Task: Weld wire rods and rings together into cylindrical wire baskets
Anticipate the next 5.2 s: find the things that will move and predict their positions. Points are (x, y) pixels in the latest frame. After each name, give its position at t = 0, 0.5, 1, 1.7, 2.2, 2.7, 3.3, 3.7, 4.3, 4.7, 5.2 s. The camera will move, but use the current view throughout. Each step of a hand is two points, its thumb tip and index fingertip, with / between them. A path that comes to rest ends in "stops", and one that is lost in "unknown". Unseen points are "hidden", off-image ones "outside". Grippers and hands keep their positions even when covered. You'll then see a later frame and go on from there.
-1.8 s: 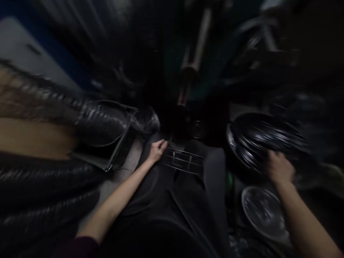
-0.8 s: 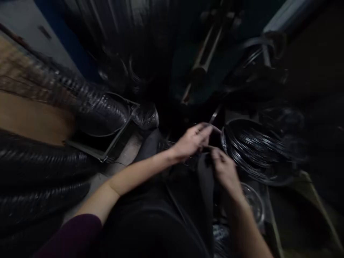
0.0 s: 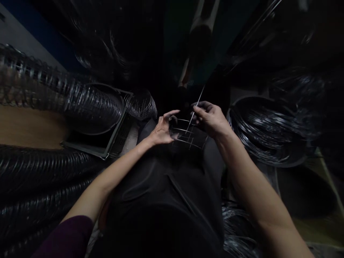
round wire basket frame: (189, 134) (188, 105) (182, 98) (181, 94) (179, 96) (181, 99) (181, 99) (181, 99) (181, 103) (182, 104) (179, 105)
U-shaped wire rod: (196, 108) (193, 79) (189, 77) (192, 81) hidden hidden hidden hidden hidden hidden hidden
U-shaped wire rod: hidden hidden hidden hidden hidden hidden hidden (250, 130) (227, 91) (199, 76) (190, 86)
left hand: (180, 135)/(177, 112) (177, 111)/(170, 87) (176, 102)/(170, 76) (175, 97)/(170, 68) unknown
right hand: (190, 107)/(193, 107) (188, 76)/(193, 80) (185, 69)/(189, 73) (184, 65)/(189, 69) (185, 64)/(186, 68) (267, 136)/(268, 134) (267, 137)/(267, 135) (298, 106)/(276, 113) (214, 111)/(209, 115) (197, 64)/(197, 68) (192, 65)/(195, 69)

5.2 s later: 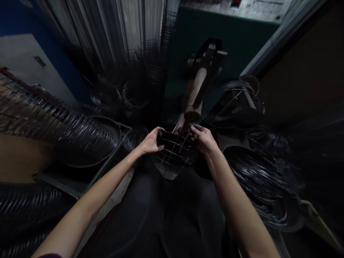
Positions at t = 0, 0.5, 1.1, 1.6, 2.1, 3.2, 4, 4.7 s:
round wire basket frame: (176, 150) (176, 149) (175, 148) (174, 147) (176, 152) (163, 188) (172, 197) (173, 198)
U-shaped wire rod: hidden hidden hidden hidden hidden (186, 166) (196, 170) (192, 169)
U-shaped wire rod: (186, 138) (184, 137) (182, 141) (181, 139) (190, 133) (186, 168) (196, 172) (193, 168)
left hand: (163, 146)/(165, 133) (163, 145)/(165, 133) (164, 145)/(163, 132) (165, 144)/(164, 131) (161, 149)/(164, 136) (209, 183)/(209, 179) (199, 155)/(202, 169) (164, 203)/(171, 189)
right hand: (188, 125)/(190, 127) (184, 123)/(186, 127) (182, 124)/(185, 126) (182, 124)/(185, 125) (190, 115)/(195, 120) (191, 153)/(187, 147) (188, 193)/(184, 187) (175, 192)/(178, 190)

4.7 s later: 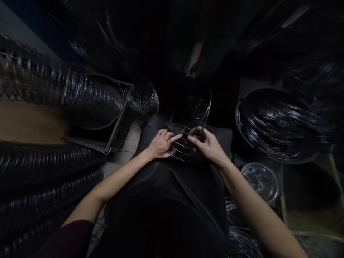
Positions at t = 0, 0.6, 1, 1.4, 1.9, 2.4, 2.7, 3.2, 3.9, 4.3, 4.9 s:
round wire basket frame: (184, 144) (193, 96) (193, 88) (194, 87) (191, 87) (191, 91) (189, 91) (185, 89) (185, 87) (187, 92) (187, 107)
U-shaped wire rod: (207, 111) (216, 59) hidden hidden hidden hidden hidden hidden hidden hidden (212, 72)
U-shaped wire rod: (210, 110) (219, 54) hidden hidden hidden hidden hidden hidden hidden hidden (214, 72)
left hand: (176, 149)/(181, 136) (186, 102)/(181, 80) (185, 92)/(179, 69) (186, 89)/(180, 64) (183, 88)/(178, 63) (183, 87)/(179, 61) (179, 87)/(173, 62) (175, 86)/(165, 62) (175, 82)/(164, 60) (177, 84)/(166, 59) (178, 96)/(183, 94)
right hand: (187, 135)/(190, 135) (200, 65)/(204, 71) (199, 52)/(202, 58) (200, 49)/(205, 57) (196, 55)/(201, 59) (204, 43)/(211, 51) (212, 47)/(220, 48) (197, 43)/(205, 51) (193, 45)/(204, 49) (203, 37)/(212, 37) (189, 104)/(188, 107)

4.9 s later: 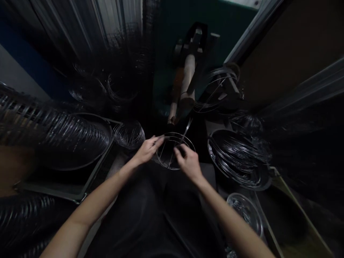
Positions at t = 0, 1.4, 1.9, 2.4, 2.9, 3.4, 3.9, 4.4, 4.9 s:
round wire basket frame: (173, 150) (168, 240) (169, 247) (167, 241) (168, 243) (167, 239) (170, 230) (170, 211) (171, 194)
U-shaped wire rod: (187, 128) (186, 167) (187, 168) (186, 165) (189, 167) (179, 161) (177, 146) (175, 129) (175, 124)
U-shaped wire rod: (188, 128) (187, 168) (187, 168) (186, 166) (189, 168) (180, 161) (178, 146) (175, 130) (176, 125)
left hand: (166, 144)/(169, 140) (176, 169)/(175, 164) (179, 163)/(177, 174) (178, 166)/(176, 162) (176, 163)/(177, 159) (174, 162)/(174, 159) (170, 150)/(170, 148) (168, 131)/(166, 134) (167, 125)/(166, 127)
right hand: (174, 148)/(173, 149) (202, 187)/(198, 184) (200, 183)/(197, 172) (191, 175)/(190, 173) (198, 184)/(195, 185) (190, 169)/(185, 162) (189, 156)/(181, 147) (184, 136)/(180, 132) (184, 129)/(180, 126)

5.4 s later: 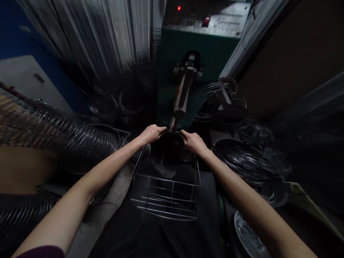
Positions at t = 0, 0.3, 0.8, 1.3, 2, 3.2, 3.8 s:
round wire basket frame: (166, 199) (166, 198) (168, 195) (169, 197) (160, 182) (156, 149) (154, 145)
U-shaped wire rod: (173, 131) (173, 131) (175, 130) (173, 131) (191, 131) (179, 138) (176, 135)
U-shaped wire rod: (174, 132) (174, 131) (176, 131) (174, 132) (192, 132) (180, 143) (177, 141)
left hand: (167, 132)/(166, 132) (165, 133)/(166, 132) (165, 131)/(163, 134) (165, 131)/(164, 135) (143, 170)/(144, 167) (144, 141)/(148, 146) (142, 140)/(147, 145)
right hand: (182, 136)/(181, 134) (180, 135)/(179, 134) (186, 137)/(184, 143) (186, 140)/(186, 144) (238, 178)/(230, 166) (246, 212)/(245, 212) (181, 138)/(183, 141)

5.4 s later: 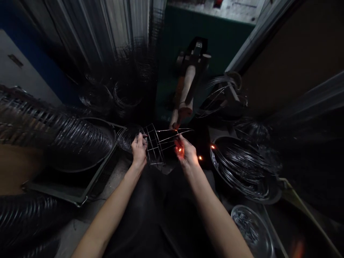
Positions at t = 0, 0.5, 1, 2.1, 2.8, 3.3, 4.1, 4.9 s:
round wire basket frame: (153, 145) (151, 142) (152, 155) (156, 172) (149, 165) (153, 160) (152, 149) (149, 145)
U-shaped wire rod: (174, 130) (171, 126) (171, 140) (165, 133) (171, 153) (175, 148) (173, 136) (170, 132)
U-shaped wire rod: (174, 137) (172, 137) (172, 154) (169, 134) (172, 159) (176, 155) (174, 142) (172, 139)
short metal wire pin: hidden hidden hidden hidden hidden (185, 152) (178, 138) (178, 134)
left hand: (142, 132)/(147, 137) (140, 127)/(145, 132) (158, 174)/(160, 175) (141, 166)/(143, 172) (140, 165)/(142, 169) (136, 155)/(142, 160) (138, 142)/(145, 149) (138, 135)/(145, 142)
right hand: (180, 135)/(180, 136) (186, 141)/(185, 145) (168, 143)/(167, 146) (243, 228)/(242, 232) (232, 203)/(230, 200) (187, 153)/(186, 154) (178, 139)/(181, 141) (177, 134)/(180, 135)

